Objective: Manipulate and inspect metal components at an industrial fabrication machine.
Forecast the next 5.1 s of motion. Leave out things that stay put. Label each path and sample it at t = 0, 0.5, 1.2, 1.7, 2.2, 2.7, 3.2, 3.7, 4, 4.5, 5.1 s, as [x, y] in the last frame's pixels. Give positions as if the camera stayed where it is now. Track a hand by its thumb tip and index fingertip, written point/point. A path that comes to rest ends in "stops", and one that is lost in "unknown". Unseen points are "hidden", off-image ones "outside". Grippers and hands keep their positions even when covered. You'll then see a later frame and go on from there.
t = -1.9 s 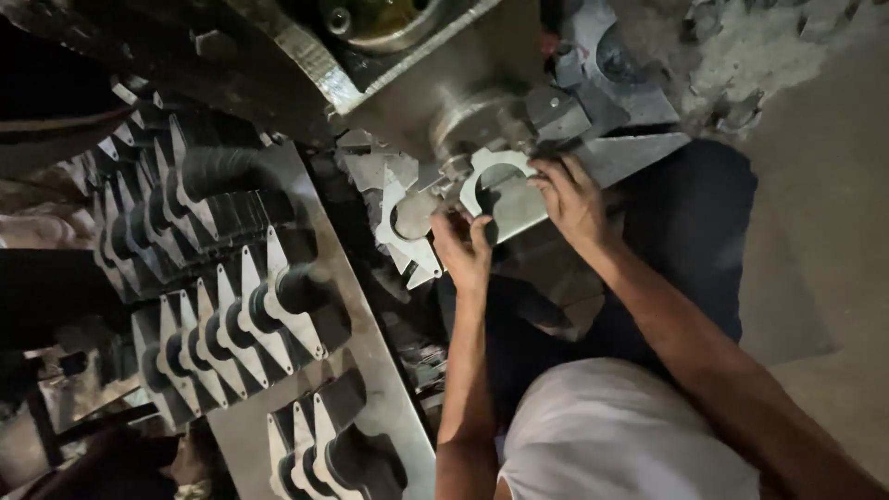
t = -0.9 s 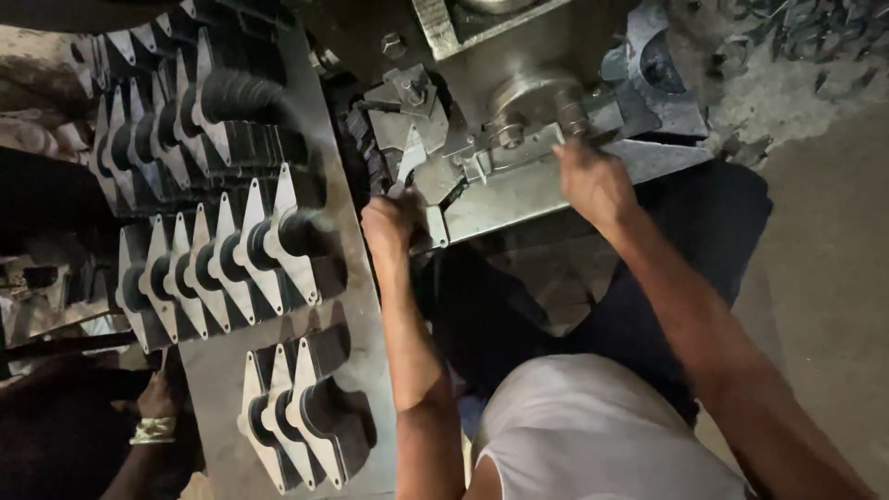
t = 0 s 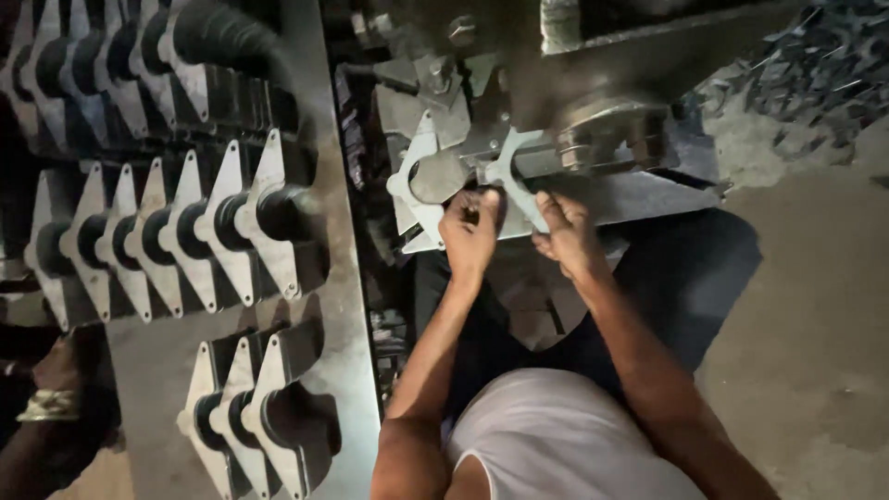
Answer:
curved steel bracket plate: [506, 178] [519, 169] [552, 171] [562, 159] [597, 142] [553, 127] [549, 140] [563, 138] [733, 116] hidden hidden
curved steel bracket plate: [404, 183] [404, 183] [404, 183] [404, 183] [404, 183] [404, 183] [404, 183] [395, 157] [381, 157] [497, 177] [493, 167]
left hand: [492, 194]/[489, 212] [505, 188]/[499, 166] [504, 206]/[508, 203] [504, 207]/[508, 201] [544, 171]/[571, 142] [508, 182]/[482, 147] [499, 172]/[489, 170] [395, 161]/[374, 166] [370, 164]/[369, 180] [486, 179]/[488, 203] [500, 209]/[491, 218]
right hand: [540, 196]/[529, 212] [569, 174]/[542, 192] [540, 201]/[534, 195] [533, 204]/[525, 193] [581, 169]/[602, 148] [561, 181]/[576, 152] [589, 162]/[586, 140] [567, 158]/[578, 154] [679, 132]/[664, 140] [527, 203]/[518, 222] [528, 181]/[521, 199]

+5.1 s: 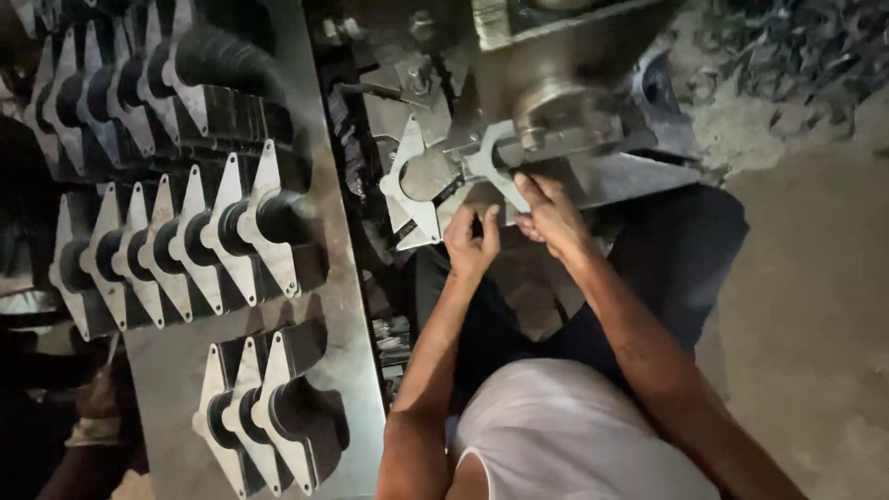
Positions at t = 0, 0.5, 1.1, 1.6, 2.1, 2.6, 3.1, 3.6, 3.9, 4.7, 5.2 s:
curved steel bracket plate: [485, 167] [524, 162] [547, 160] [553, 155] [552, 135] [544, 143] [560, 144] [681, 87] hidden hidden hidden
curved steel bracket plate: [394, 182] [394, 182] [394, 182] [394, 182] [394, 182] [394, 182] [394, 182] [391, 176] [485, 205] [481, 170] [503, 158]
left hand: [493, 208]/[484, 216] [500, 180]/[496, 155] [499, 193]/[503, 184] [522, 200]/[525, 185] [521, 166]/[511, 143] [493, 174]/[491, 172] [465, 171]/[442, 151] [401, 188]/[393, 198] [479, 194]/[479, 203] [487, 221]/[478, 219] [488, 176]/[481, 152]
right hand: [519, 180]/[513, 197] [552, 174]/[534, 170] [543, 193]/[535, 182] [546, 185]/[570, 147] [554, 179]/[577, 150] [574, 163]/[573, 155] [573, 158]/[592, 141] [707, 121]/[670, 131] [515, 227]/[499, 240] [537, 169]/[499, 205] [550, 173]/[526, 164]

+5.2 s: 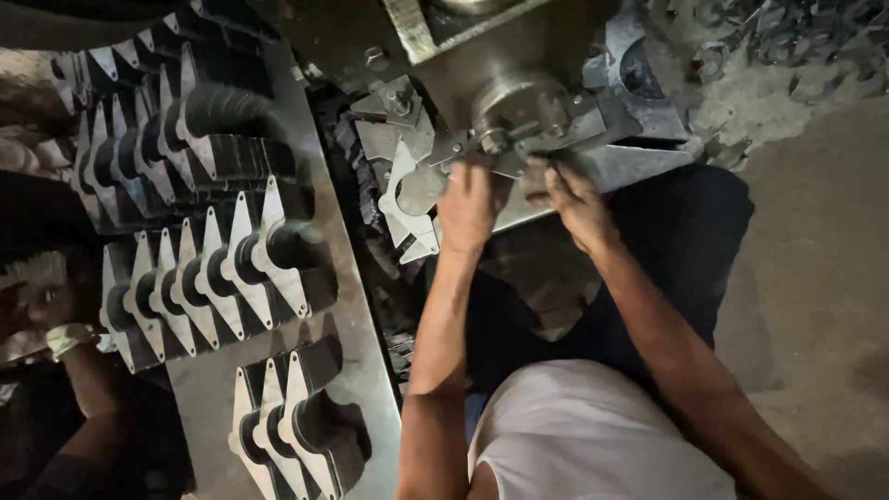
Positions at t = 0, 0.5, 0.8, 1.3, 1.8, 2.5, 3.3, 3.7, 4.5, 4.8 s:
curved steel bracket plate: [506, 164] [527, 159] [530, 148] [528, 143] [555, 124] [525, 141] [584, 122] hidden hidden hidden
curved steel bracket plate: [393, 201] [393, 201] [393, 201] [393, 201] [393, 201] [393, 201] [385, 180] [488, 190] [511, 167] [495, 164]
left hand: [495, 182]/[484, 161] [503, 192]/[505, 182] [502, 200]/[504, 198] [516, 198]/[517, 187] [535, 153]/[547, 118] [487, 175]/[480, 168] [384, 207]/[374, 207] [483, 181]/[484, 197] [511, 203]/[491, 181] [469, 169]/[467, 162]
right hand: [553, 172]/[531, 165] [532, 195]/[520, 190] [540, 189]/[524, 182] [543, 162]/[564, 120] [556, 166]/[572, 142] [566, 149]/[564, 148] [597, 125]/[596, 128] [528, 208]/[517, 225] [580, 158]/[543, 168] [564, 152]/[532, 136]

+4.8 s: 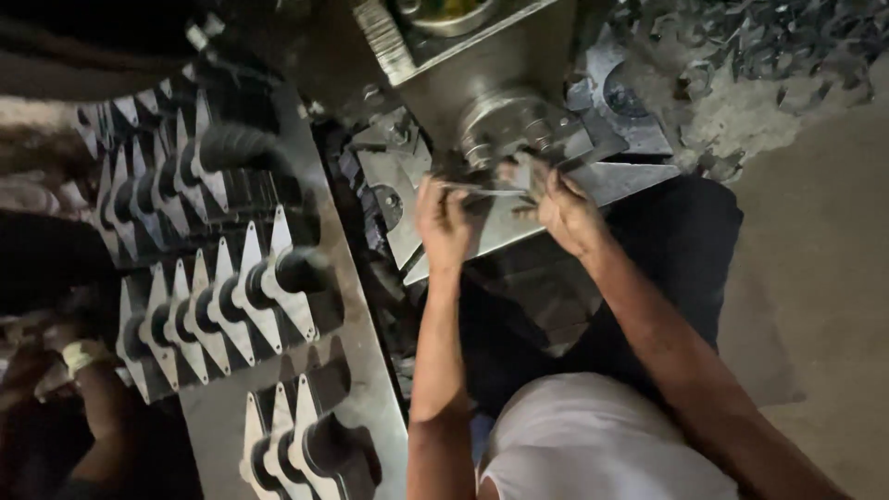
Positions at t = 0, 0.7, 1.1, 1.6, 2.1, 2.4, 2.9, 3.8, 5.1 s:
curved steel bracket plate: [489, 189] [518, 158] [519, 152] [534, 122] [493, 162] [515, 151] [508, 145] hidden hidden
stack of steel bracket plates: [310, 444] [310, 444] [310, 444] [310, 444] [310, 444] [310, 444] [310, 444] [310, 444] [290, 410]
left hand: [467, 195]/[465, 189] [500, 227]/[500, 226] [497, 229]/[495, 228] [482, 145]/[497, 111] [460, 191]/[440, 183] [475, 198]/[468, 193] [472, 191]/[464, 185] [356, 352]/[338, 352] [401, 437]/[396, 421]
right hand: [554, 172]/[522, 160] [519, 208]/[508, 200] [508, 210]/[497, 193] [509, 166]/[522, 142] [515, 177]/[513, 151] [557, 176]/[552, 164] [559, 160]/[557, 154] [514, 174]/[504, 188] [358, 409]/[343, 378]

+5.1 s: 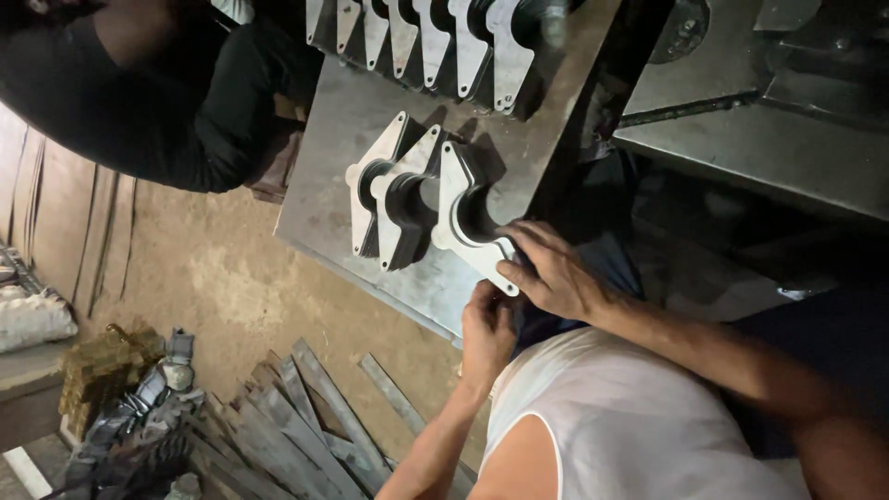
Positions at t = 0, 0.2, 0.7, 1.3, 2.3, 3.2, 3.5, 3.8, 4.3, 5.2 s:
stack of steel bracket plates: [461, 229] [472, 238] [477, 235] [568, 182] [635, 53] [640, 45] stops
curved steel bracket plate: hidden hidden hidden hidden hidden [660, 72] [763, 108] [784, 72] [764, 94] [804, 113]
left hand: [501, 308]/[507, 292] [477, 301]/[490, 284] [477, 251]/[452, 228] [567, 184]/[547, 154] [615, 70]/[624, 35] [654, 82]/[629, 92] [762, 96]/[748, 122] [751, 80]/[751, 115] [738, 121]/[738, 116] [785, 151]/[786, 148]
right hand: [501, 267]/[502, 227] [509, 278]/[531, 219] [508, 282]/[518, 264] [573, 234]/[578, 216] [620, 128]/[621, 123] [725, 216]/[689, 210] [805, 148]/[761, 170] [815, 113]/[776, 136] [805, 115]/[761, 143] [797, 185]/[774, 181]

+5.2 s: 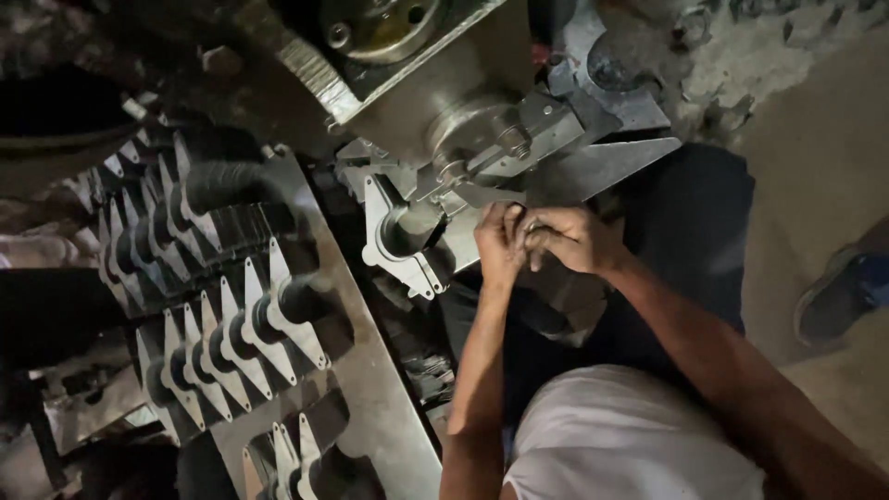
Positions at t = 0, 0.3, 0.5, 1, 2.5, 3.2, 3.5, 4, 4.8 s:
curved steel bracket plate: [497, 196] [525, 189] [520, 177] [517, 169] [496, 154] [520, 133] hidden hidden hidden
curved steel bracket plate: hidden hidden hidden hidden hidden [367, 230] [475, 238] [471, 190] [486, 186]
left hand: [515, 211]/[514, 210] [523, 225]/[524, 212] [522, 227]/[527, 216] [519, 224]/[520, 209] [467, 199]/[460, 199] [361, 240]/[354, 252] [457, 217]/[447, 229] [469, 218]/[484, 228] [487, 213]/[459, 202]
right hand: [530, 233]/[521, 238] [537, 247]/[522, 245] [530, 223]/[514, 209] [524, 215]/[511, 207] [544, 155]/[540, 151] [564, 136]/[570, 131] [577, 175]/[562, 187] [505, 198]/[504, 212] [533, 175]/[512, 182]

